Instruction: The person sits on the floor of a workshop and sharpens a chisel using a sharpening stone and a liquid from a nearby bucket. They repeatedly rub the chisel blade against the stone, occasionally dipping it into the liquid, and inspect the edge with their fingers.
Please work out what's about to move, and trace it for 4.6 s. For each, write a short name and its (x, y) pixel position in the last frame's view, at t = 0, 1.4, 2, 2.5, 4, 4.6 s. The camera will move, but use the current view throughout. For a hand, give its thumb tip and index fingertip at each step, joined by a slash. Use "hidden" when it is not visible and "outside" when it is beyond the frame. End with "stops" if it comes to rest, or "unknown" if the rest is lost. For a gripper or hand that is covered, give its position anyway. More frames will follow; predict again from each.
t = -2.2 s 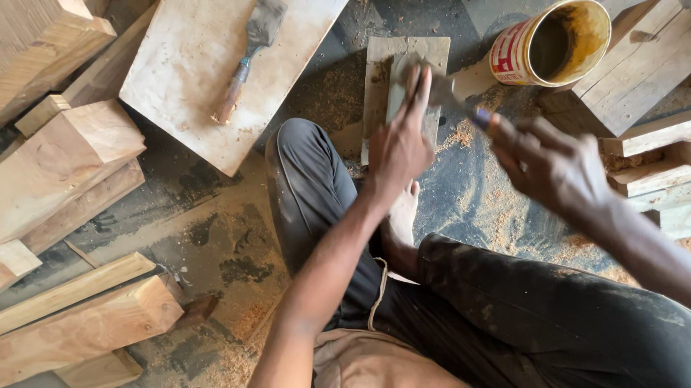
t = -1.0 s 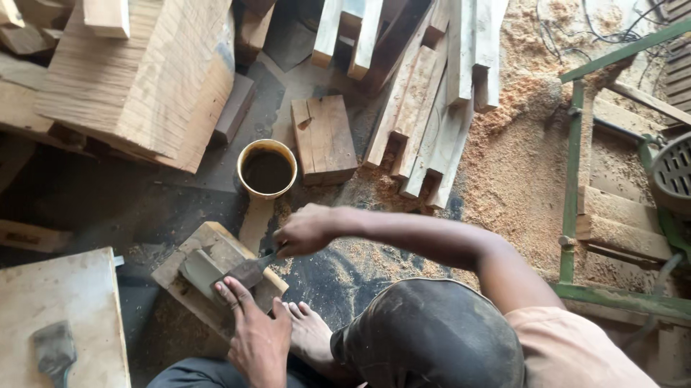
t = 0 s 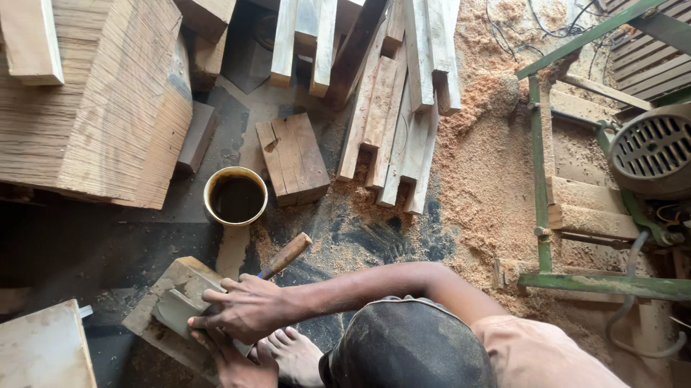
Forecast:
wide chisel with wooden handle and blue collar: (259, 278) (246, 283) (207, 265) (215, 267) (308, 321) (303, 332)
left hand: (263, 345)/(208, 326) (258, 355)/(199, 329) (208, 330)/(147, 301) (210, 327)/(146, 301) (274, 321)/(224, 309) (272, 318)/(225, 307)
right hand: (227, 332)/(191, 325) (217, 338)/(184, 333) (170, 317)/(142, 312) (166, 311)/(135, 299) (313, 286)/(262, 290) (297, 298)/(277, 323)

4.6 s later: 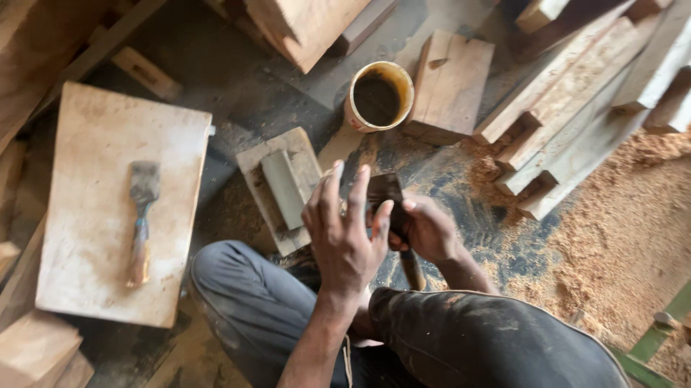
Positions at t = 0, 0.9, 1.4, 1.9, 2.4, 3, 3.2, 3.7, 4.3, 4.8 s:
wide chisel with wooden handle and blue collar: (398, 231) (394, 243) (392, 248) (397, 255) (402, 262) (400, 256) (400, 255) (430, 224) (467, 81) (481, 142)
left hand: (389, 201)/(363, 167) (383, 214)/(359, 180) (394, 219)/(366, 182) (405, 225)/(379, 184) (414, 228)/(391, 187) (402, 226)/(379, 187) (398, 226)/(374, 188) (314, 226)/(307, 217) (335, 239)/(284, 223) (348, 276)/(312, 254)
right hand: (413, 200)/(379, 210) (398, 210)/(369, 223) (390, 216)/(359, 213) (388, 217)/(361, 210) (391, 221)/(364, 217) (394, 219)/(365, 220) (392, 221)/(367, 229) (421, 187)/(407, 196) (446, 83)/(458, 92) (484, 167)/(494, 154)

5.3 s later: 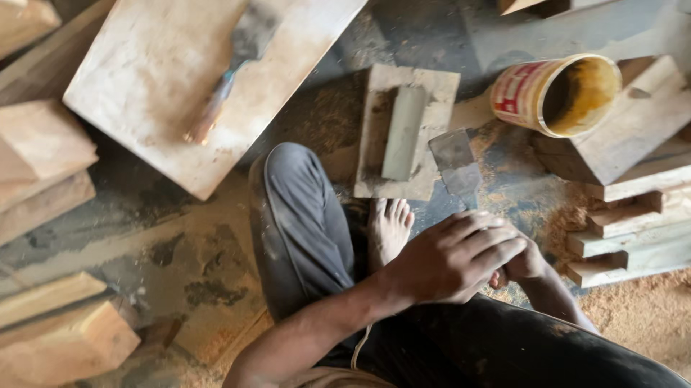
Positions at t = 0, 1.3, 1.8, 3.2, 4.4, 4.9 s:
wide chisel with wooden handle and blue collar: (472, 207) (480, 169) (489, 161) (473, 218) (470, 179) (471, 178)
left hand: (498, 263)/(515, 241) (495, 139)/(467, 156) (502, 130)/(472, 149) (479, 183)/(457, 199) (470, 145)/(448, 168) (471, 143)/(448, 164)
right hand: (498, 242)/(474, 232) (505, 205)/(505, 179) (512, 194)/(511, 170) (495, 252)/(488, 229) (495, 206)/(485, 185) (497, 207)/(487, 185)

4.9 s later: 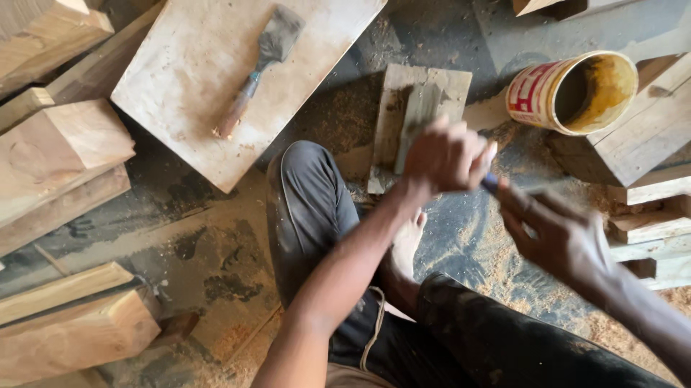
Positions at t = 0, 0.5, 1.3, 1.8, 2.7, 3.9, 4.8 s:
wide chisel with wooden handle and blue collar: (484, 179) (500, 164) (495, 225) (493, 221) (501, 166) (496, 215) (494, 195)
left hand: (486, 145)/(462, 165) (507, 131)/(482, 152) (502, 193)/(480, 210) (498, 187)/(476, 203) (508, 131)/(483, 151) (496, 184)/(475, 204) (498, 163)/(472, 182)
right hand: (509, 209)/(499, 185) (526, 196)/(518, 169) (517, 259)/(509, 229) (518, 257)/(512, 228) (524, 203)/(516, 175) (518, 244)/(510, 216) (514, 234)/(508, 203)

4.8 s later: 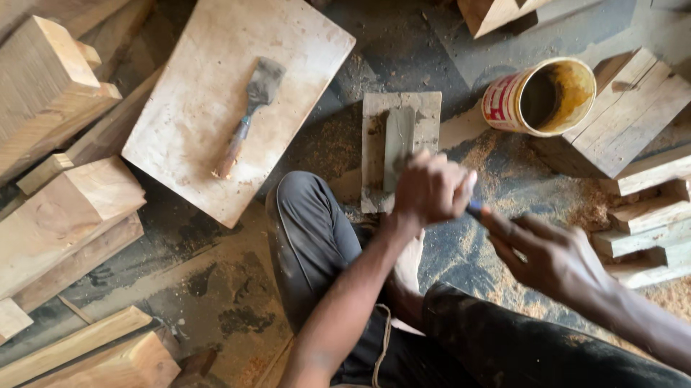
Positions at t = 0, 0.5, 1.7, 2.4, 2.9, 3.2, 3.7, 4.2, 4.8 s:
wide chisel with wooden handle and blue collar: (469, 205) (470, 203) (469, 208) (479, 172) (473, 168) (467, 235) (447, 218) (442, 193) (463, 202)
left hand: (468, 175)/(449, 195) (470, 172)/(450, 192) (469, 188)/(450, 195) (490, 140)/(468, 155) (478, 139)/(452, 154) (470, 206)/(452, 210) (453, 192)/(434, 202) (408, 219)/(407, 189) (417, 228)/(396, 173)
right hand: (492, 240)/(479, 211) (492, 238)/(480, 212) (493, 249)/(482, 213) (498, 207)/(489, 179) (494, 209)/(485, 176) (489, 266)/(478, 237) (470, 257)/(464, 225) (484, 197)/(462, 214) (418, 200)/(415, 155)

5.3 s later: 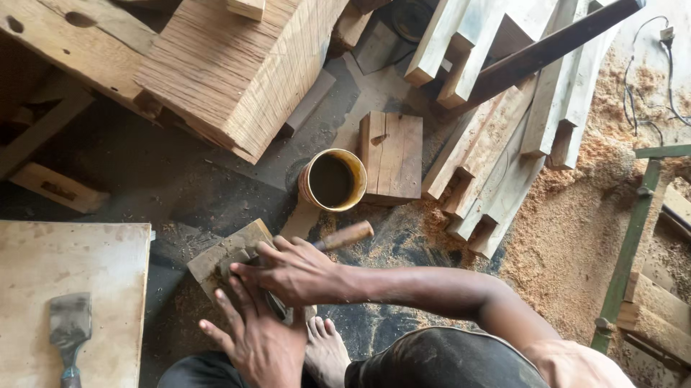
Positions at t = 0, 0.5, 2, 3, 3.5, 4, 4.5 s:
wide chisel with wooden handle and blue collar: (308, 249) (299, 240) hidden (341, 336) (331, 335) (407, 300) hidden
left hand: (308, 295)/(236, 269) (296, 286)/(229, 256) (311, 320)/(270, 291) (315, 327)/(270, 314) (308, 327)/(260, 313) outside outside
right hand: (263, 285)/(238, 270) (253, 274)/(226, 246) (315, 329)/(286, 313) (328, 319)/(304, 324) (318, 317)/(298, 325) (297, 348)/(285, 325) (302, 342)/(283, 321)

